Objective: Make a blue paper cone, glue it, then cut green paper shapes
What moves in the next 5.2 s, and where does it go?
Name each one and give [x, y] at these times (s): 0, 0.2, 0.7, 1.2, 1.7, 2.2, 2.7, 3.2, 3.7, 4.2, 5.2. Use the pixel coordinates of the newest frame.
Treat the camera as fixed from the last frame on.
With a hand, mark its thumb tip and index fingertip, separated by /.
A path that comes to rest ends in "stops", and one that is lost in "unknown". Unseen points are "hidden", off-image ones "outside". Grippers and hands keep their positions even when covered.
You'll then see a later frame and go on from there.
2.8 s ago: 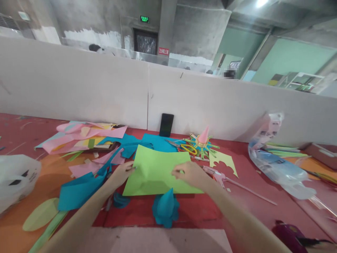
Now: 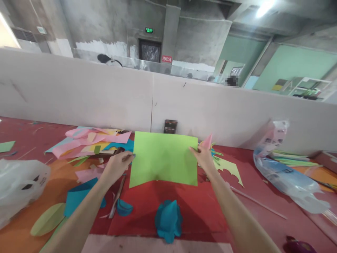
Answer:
green paper sheet: [164, 158] [170, 148] [164, 152] [170, 162] [169, 160] [174, 171] [172, 170] [172, 170] [170, 174] stops
left hand: [135, 156]/[135, 158] [151, 151]/[151, 155] [176, 167]/[178, 168] [162, 152]/[165, 143] [155, 148]/[154, 153] [166, 153]/[165, 159] [164, 153]/[164, 160] [165, 154]/[165, 161] [165, 154]/[165, 158] stops

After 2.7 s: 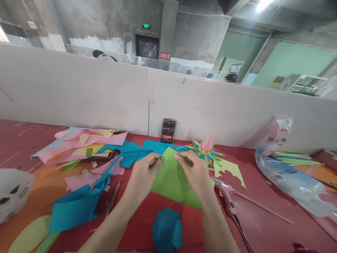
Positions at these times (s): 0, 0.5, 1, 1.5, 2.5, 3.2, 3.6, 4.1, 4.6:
green paper sheet: [171, 179] [171, 178] [168, 183] [168, 185] [168, 184] [168, 184] [175, 182] [184, 176] [202, 168]
left hand: [161, 159]/[162, 166] [163, 159]/[162, 168] [162, 159]/[163, 164] [163, 160]/[165, 163] [163, 160]/[164, 165] [163, 160]/[164, 167] [167, 164]/[159, 173] [162, 163]/[158, 167] [166, 177]/[169, 175]
right hand: [176, 155]/[176, 160] [177, 155]/[174, 158] [171, 159]/[167, 164] [173, 159]/[170, 164] [174, 159]/[170, 164] [174, 160]/[170, 166] [182, 153]/[178, 157] [199, 147]/[196, 149] [225, 147]/[222, 146]

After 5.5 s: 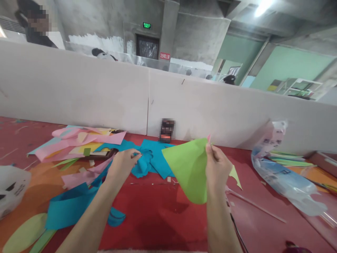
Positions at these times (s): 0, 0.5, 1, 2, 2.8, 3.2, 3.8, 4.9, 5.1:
green paper sheet: [191, 169] [168, 184] [167, 187] [168, 192] [168, 190] [169, 189] [182, 189] [170, 186] [175, 185]
blue paper cone: [141, 163] [140, 154] stops
left hand: [141, 155]/[140, 155] [160, 156]/[162, 158] [161, 160]/[159, 168] [162, 160]/[158, 170] [162, 160]/[159, 170] [163, 162]/[159, 172] [159, 167]/[152, 172] [164, 170]/[154, 177] [162, 173]/[146, 177]
right hand: [208, 147]/[205, 146] [172, 157]/[168, 159] [172, 159]/[169, 165] [173, 160]/[169, 166] [173, 160]/[169, 166] [171, 162]/[170, 169] [193, 150]/[191, 154] [174, 158]/[170, 161] [183, 153]/[180, 156]

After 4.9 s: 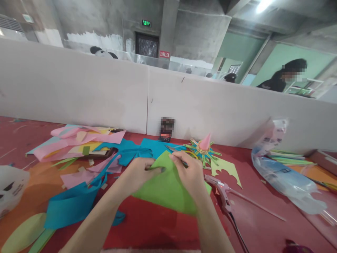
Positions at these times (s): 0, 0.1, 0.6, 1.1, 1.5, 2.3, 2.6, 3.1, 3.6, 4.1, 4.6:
green paper sheet: [170, 186] [175, 184] [176, 182] [177, 179] [177, 176] [181, 169] [179, 165] [178, 163] [183, 162] [185, 162] [172, 194]
left hand: [163, 169]/[154, 176] [161, 172]/[145, 177] [156, 154]/[153, 158] [162, 156]/[161, 167] [162, 158]/[156, 170] [168, 167]/[166, 164] [164, 162]/[156, 170] [161, 160]/[156, 166] [158, 162]/[159, 167] [166, 174]/[157, 177] [157, 156]/[158, 160]
right hand: [173, 157]/[170, 160] [183, 152]/[180, 155] [196, 146]/[192, 149] [199, 146]/[195, 149] [203, 146]/[199, 148] [210, 147]/[205, 148] [212, 147]/[207, 147] [213, 147]/[208, 149] [217, 147]/[213, 149] [219, 147]/[215, 149] [175, 163]/[175, 169]

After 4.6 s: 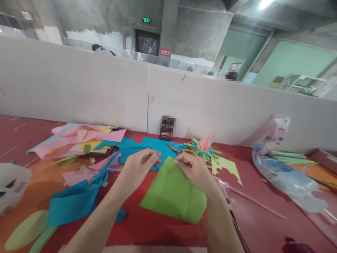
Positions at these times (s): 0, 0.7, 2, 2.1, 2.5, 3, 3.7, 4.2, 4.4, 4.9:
green paper sheet: [173, 192] [170, 193] [180, 189] [179, 189] [172, 190] [173, 187] [175, 188] [169, 205] stops
left hand: [158, 154]/[159, 158] [166, 165]/[166, 168] [157, 163]/[153, 171] [156, 161]/[152, 169] [149, 148]/[147, 157] [156, 151]/[152, 162] [156, 153]/[154, 163] [163, 167]/[157, 175] [162, 172]/[148, 178] [161, 163]/[156, 169]
right hand: [176, 161]/[176, 167] [176, 163]/[174, 169] [195, 147]/[192, 150] [194, 147]/[192, 149] [191, 148]/[190, 153] [198, 145]/[195, 150] [193, 147]/[191, 151] [169, 161]/[168, 165] [176, 158]/[175, 163] [173, 160]/[173, 166]

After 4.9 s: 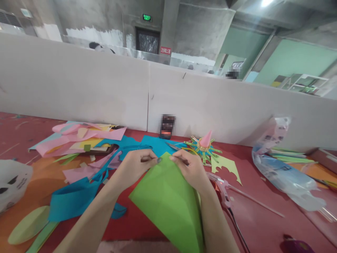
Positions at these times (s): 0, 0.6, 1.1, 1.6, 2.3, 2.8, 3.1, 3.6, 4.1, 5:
green paper sheet: [170, 200] [176, 188] [170, 181] [169, 180] [178, 169] [177, 164] [178, 163] [191, 160] [189, 159] [193, 159]
left hand: [160, 160]/[155, 166] [156, 164]/[150, 170] [152, 148]/[155, 149] [157, 153]/[150, 168] [164, 160]/[160, 169] [160, 154]/[151, 165] [159, 153]/[150, 165] [166, 160]/[164, 165] [164, 158]/[161, 162] [165, 171]/[153, 184]
right hand: [172, 158]/[172, 163] [189, 147]/[188, 153] [193, 145]/[190, 148] [196, 144]/[193, 148] [209, 143]/[205, 145] [214, 145]/[208, 146] [214, 145]/[208, 147] [231, 147]/[225, 149] stops

